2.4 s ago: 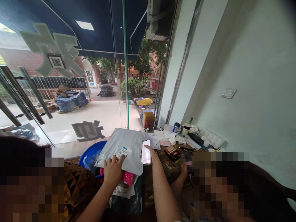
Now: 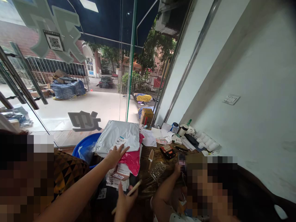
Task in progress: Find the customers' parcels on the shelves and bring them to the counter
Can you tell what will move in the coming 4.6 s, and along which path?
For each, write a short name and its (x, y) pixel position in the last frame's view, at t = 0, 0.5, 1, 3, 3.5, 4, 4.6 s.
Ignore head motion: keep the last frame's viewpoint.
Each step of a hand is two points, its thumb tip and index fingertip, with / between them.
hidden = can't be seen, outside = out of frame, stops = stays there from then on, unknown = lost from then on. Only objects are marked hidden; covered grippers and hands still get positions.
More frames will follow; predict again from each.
smartphone: (129, 195) (131, 180) hidden hidden hidden hidden hidden
small cardboard box with white label: (121, 175) (125, 173) hidden outside hidden hidden hidden
large gray plastic mailer: (118, 138) (117, 139) (113, 140) outside hidden hidden hidden
left hand: (113, 160)/(128, 147) (116, 155)/(128, 147) (113, 165)/(121, 155) unknown
right hand: (122, 179)/(128, 178) (125, 174)/(132, 173) unknown

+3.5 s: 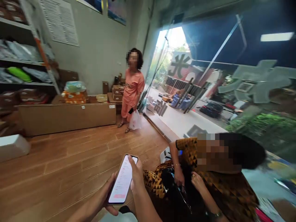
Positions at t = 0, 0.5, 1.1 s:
smartphone: (123, 179) (82, 151) (76, 121)
left hand: (116, 173)/(123, 170) (71, 150)/(80, 149) (67, 120)/(72, 124)
right hand: (130, 155)/(131, 159) (87, 136)/(83, 139) (79, 109)/(74, 114)

